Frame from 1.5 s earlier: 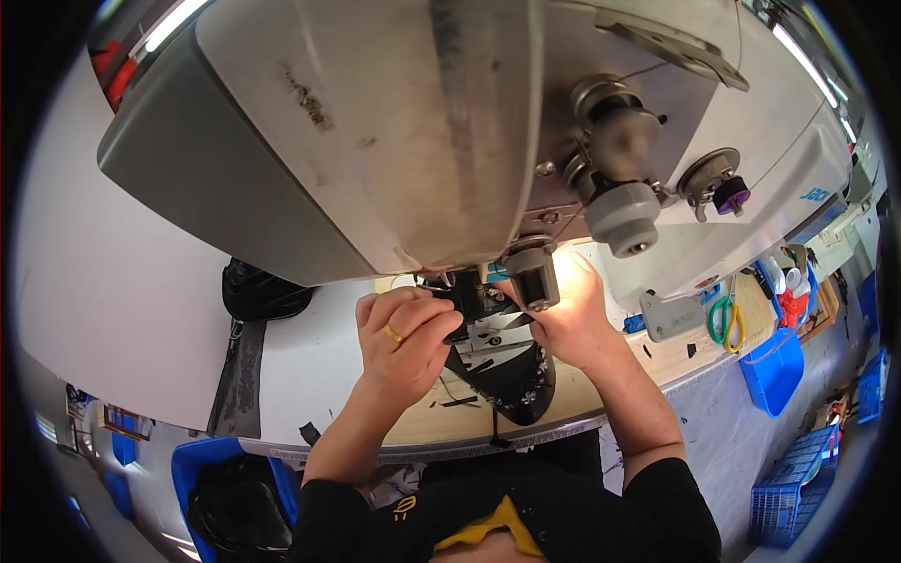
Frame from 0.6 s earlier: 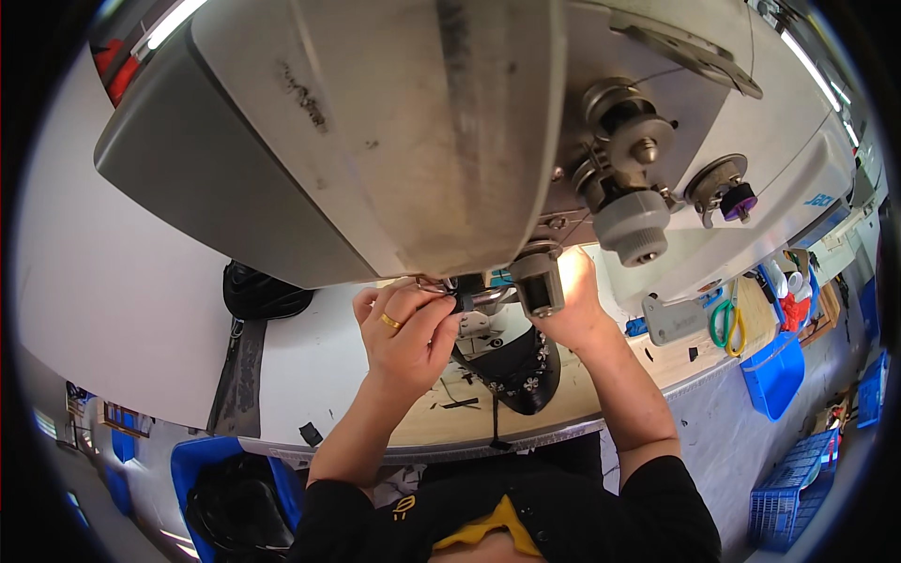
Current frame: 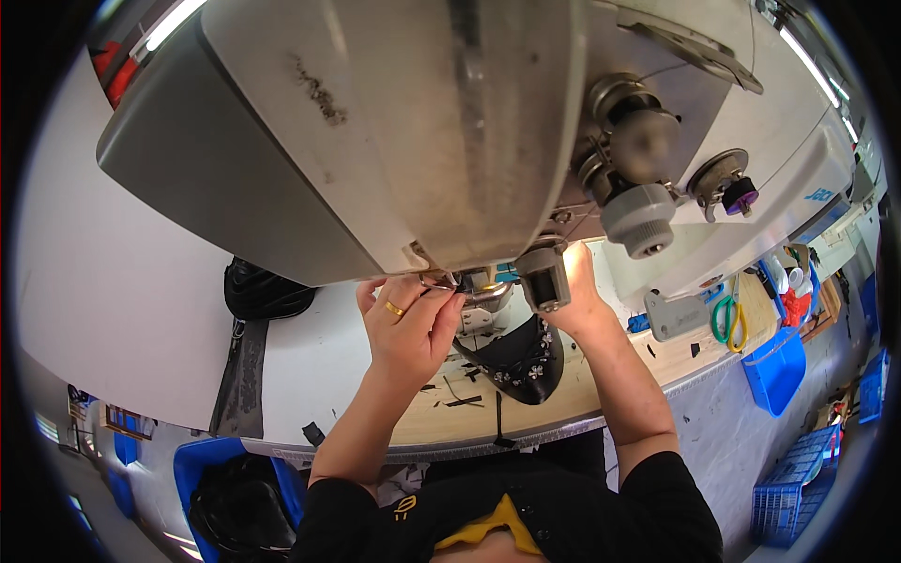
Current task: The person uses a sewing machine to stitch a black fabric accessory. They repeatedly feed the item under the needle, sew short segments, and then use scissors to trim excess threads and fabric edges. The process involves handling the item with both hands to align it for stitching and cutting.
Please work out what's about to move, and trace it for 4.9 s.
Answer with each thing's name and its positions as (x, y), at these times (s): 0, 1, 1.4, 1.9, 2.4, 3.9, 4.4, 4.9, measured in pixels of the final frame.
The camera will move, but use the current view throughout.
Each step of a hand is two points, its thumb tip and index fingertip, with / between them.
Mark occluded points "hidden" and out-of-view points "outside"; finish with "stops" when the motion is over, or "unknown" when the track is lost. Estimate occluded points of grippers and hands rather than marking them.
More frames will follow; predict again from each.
black shoe upper with flower studs: (515, 358) (452, 322) (453, 320) (459, 317) (453, 319) (475, 318) (479, 310) (479, 311)
red thread snips: hidden (506, 329) (509, 328) (507, 317) (571, 352) (729, 342) hidden hidden
left hand: (455, 299)/(450, 294) (427, 280)/(431, 267) (428, 286)/(431, 270) (415, 269)/(422, 268) (394, 291)/(399, 275) (411, 318)/(379, 280) (438, 338)/(453, 337) (440, 340)/(464, 327)
right hand: (527, 276)/(513, 260) (500, 317)/(479, 283) (505, 322)/(478, 286) (505, 320)/(488, 289) (544, 326)/(549, 310) (699, 305)/(706, 293) (851, 196)/(838, 198) (868, 193)/(864, 176)

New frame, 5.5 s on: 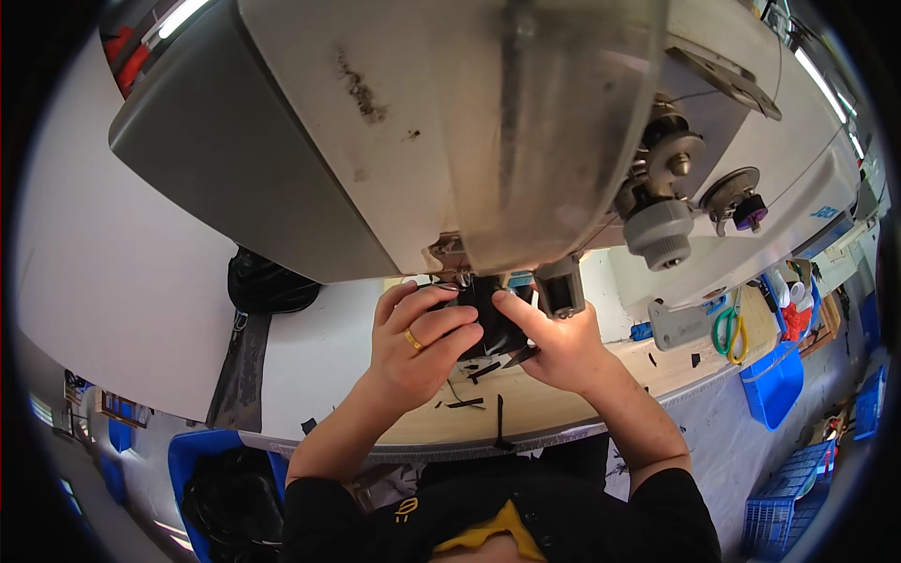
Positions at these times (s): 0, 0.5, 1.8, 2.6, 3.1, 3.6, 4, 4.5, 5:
black shoe upper with flower studs: (489, 321) (489, 321) (484, 296) (438, 296) (360, 282) (335, 255) (298, 222) (293, 230) (283, 239)
black shoe upper with flower studs: hidden hidden hidden hidden hidden (440, 171) (440, 171) (440, 171) (468, 162)
red thread snips: (522, 356) (522, 354) (525, 328) (539, 301) (499, 363) (497, 375) (501, 381) hidden hidden
left hand: (458, 340)/(476, 331) (454, 340)/(473, 331) (455, 314)/(465, 305) (428, 274)/(428, 260) (310, 290)/(317, 280) (338, 208)/(339, 185) (251, 256)/(248, 244) (276, 262)/(255, 240) (287, 276)/(281, 268)
right hand: (523, 343)/(499, 299) (528, 344)/(495, 300) (542, 313)/(501, 282) (538, 294)/(522, 263) (485, 362)/(484, 342) (491, 379)/(485, 363) (500, 389)/(487, 369) (577, 308)/(576, 307) (541, 164)/(540, 159)

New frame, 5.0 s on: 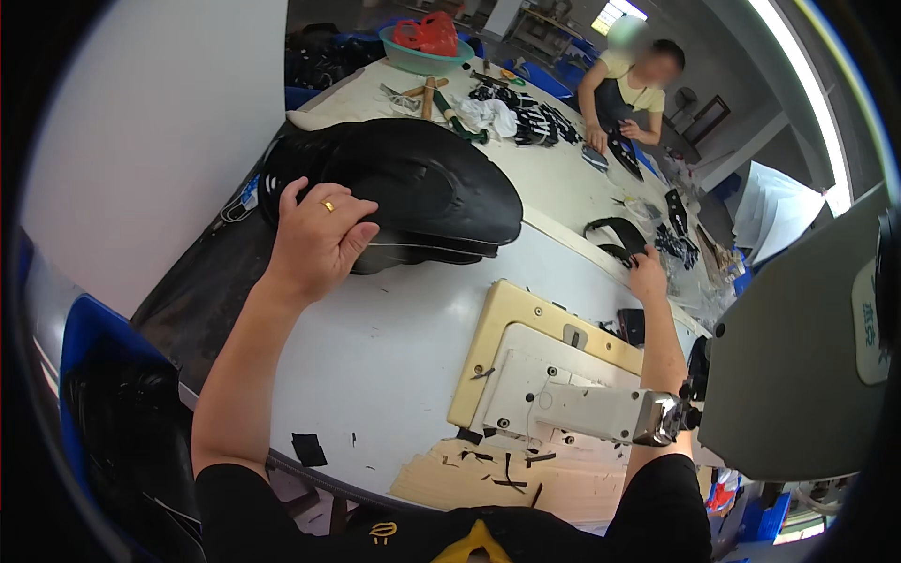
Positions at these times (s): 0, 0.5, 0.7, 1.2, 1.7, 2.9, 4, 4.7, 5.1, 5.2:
black shoe upper with flower studs: (617, 238) (692, 254) (671, 329) outside (637, 531) (643, 529) (641, 507) (637, 498) (639, 497) (643, 494)
red thread snips: hidden hidden hidden (704, 530) (653, 515) (639, 494) (641, 481) (638, 447) (641, 439) (644, 431)
left hand: (374, 223)/(366, 203) (363, 227)/(337, 192) (373, 225)/(354, 179) (540, 528)/(573, 445) (546, 470)/(561, 450) (597, 464)/(633, 470) (604, 449)/(636, 453) (597, 436)/(626, 438) (608, 429)/(631, 429) (615, 427)/(633, 426)
right hand: (638, 267)/(638, 261) (695, 306)/(694, 299) (681, 401)/(680, 391) (701, 508)/(701, 505) (640, 502)/(670, 488) (643, 477)/(661, 458) (646, 460)/(658, 442) (648, 434)/(655, 407) (650, 426)/(660, 406) (653, 422)/(660, 408)

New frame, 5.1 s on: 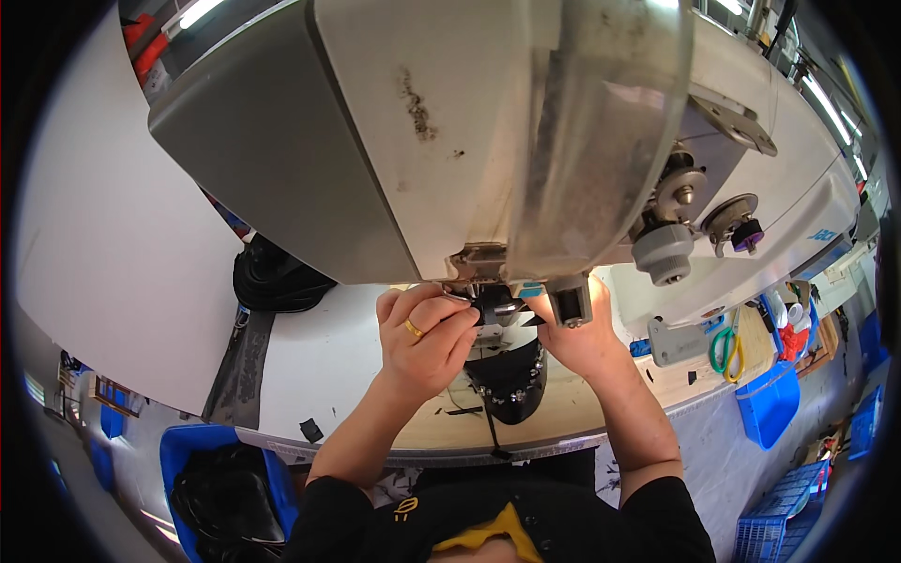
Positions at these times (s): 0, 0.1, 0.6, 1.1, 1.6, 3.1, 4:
black shoe upper with flower studs: (505, 373) (506, 368) (505, 367) (504, 360) (465, 335) (491, 320) (492, 303)
red thread snips: (534, 321) (534, 313) (532, 321) (529, 329) (527, 337) (531, 371) (539, 334)
left hand: (471, 323)/(473, 312) (475, 319)/(472, 309) (473, 311)/(468, 303) (442, 255)/(449, 241) (432, 296)/(441, 295) (466, 354)/(474, 345) (457, 327)/(473, 320)
right hand: (549, 306)/(519, 281) (547, 300)/(526, 283) (544, 299)/(535, 289) (539, 292)/(527, 276) (519, 328)/(508, 307) (538, 347)/(515, 316) (547, 324)/(530, 294)

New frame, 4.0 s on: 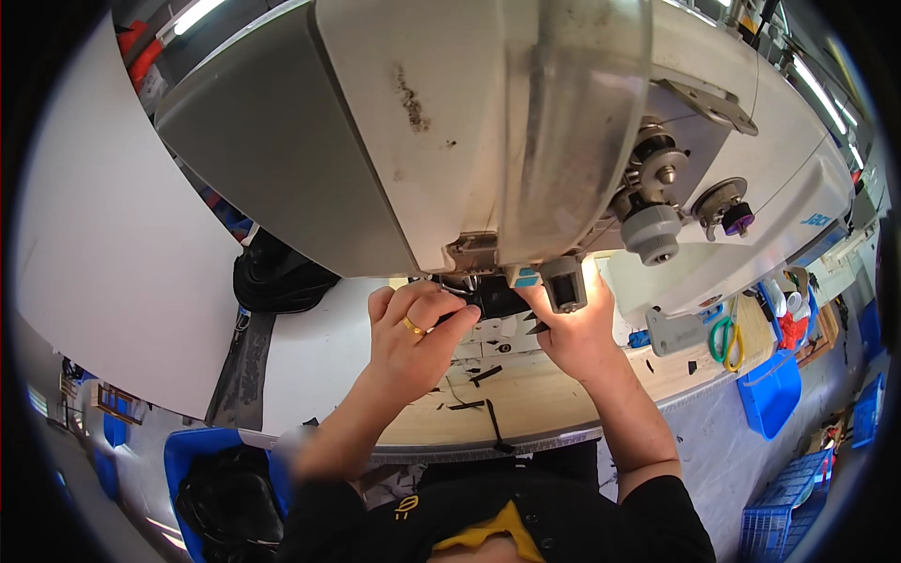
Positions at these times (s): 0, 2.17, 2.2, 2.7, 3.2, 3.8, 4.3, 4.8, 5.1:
black shoe upper with flower studs: (490, 297) (511, 456) (510, 451) (491, 437) (487, 436) (493, 436) stops
red thread snips: (538, 327) (597, 368) stops
left hand: (456, 322)/(472, 314) (504, 397)/(508, 382) (502, 390)/(503, 376) (489, 390)/(483, 389) (478, 380)/(486, 389) (492, 378)/(496, 391) (495, 373)/(491, 382) (502, 376)/(505, 379) (498, 371)/(502, 371)
right hand: (545, 316)/(527, 287) (532, 436)/(529, 431) (530, 425)/(529, 420) (480, 369)/(482, 373) (492, 373)/(489, 366) (509, 387)/(502, 373) (508, 355)/(506, 353) (507, 357)/(508, 351) (507, 354)/(503, 356)

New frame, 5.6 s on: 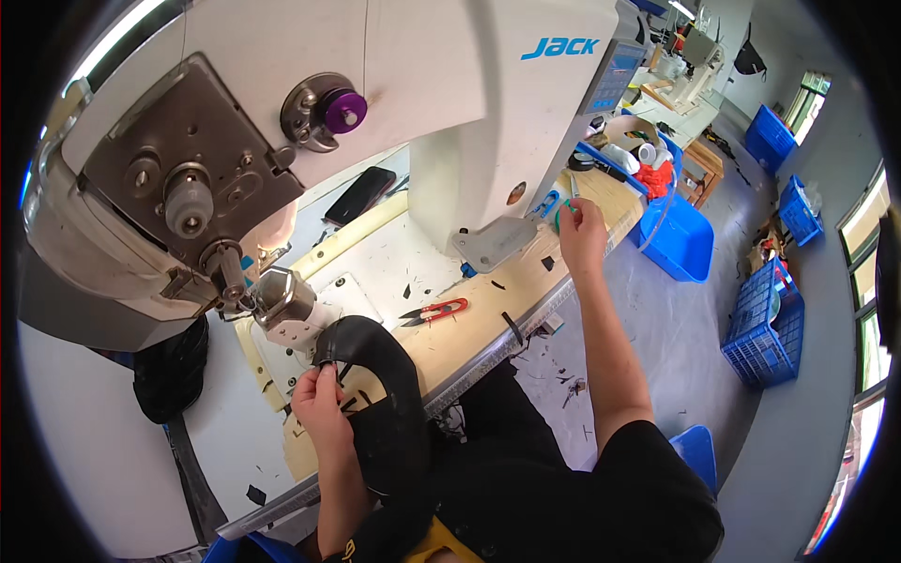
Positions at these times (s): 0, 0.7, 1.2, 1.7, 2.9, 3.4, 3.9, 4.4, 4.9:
black shoe upper with flower studs: (386, 394) (389, 404) (385, 404) (365, 412) (284, 441) (289, 442) (302, 440) (306, 439) (315, 437)
green and yellow scissors: (569, 208) (576, 305) (411, 350) (423, 345) (341, 401) (329, 402) (333, 402) (343, 394) (340, 399)
left hand: (326, 364)/(334, 370) (350, 362)/(350, 355) (358, 369)/(357, 363) (327, 378)/(310, 352) (257, 441)/(248, 431) (270, 442)/(264, 430) (287, 441)/(277, 426) (280, 436)/(273, 420) (295, 437)/(284, 423)
right hand: (560, 214)/(567, 213) (558, 329)/(566, 276) (437, 368)/(406, 330) (417, 374)/(422, 321) (373, 422)/(333, 383) (367, 415)/(317, 383) (373, 412)/(317, 385) (382, 401)/(327, 373) (382, 409)/(322, 380)

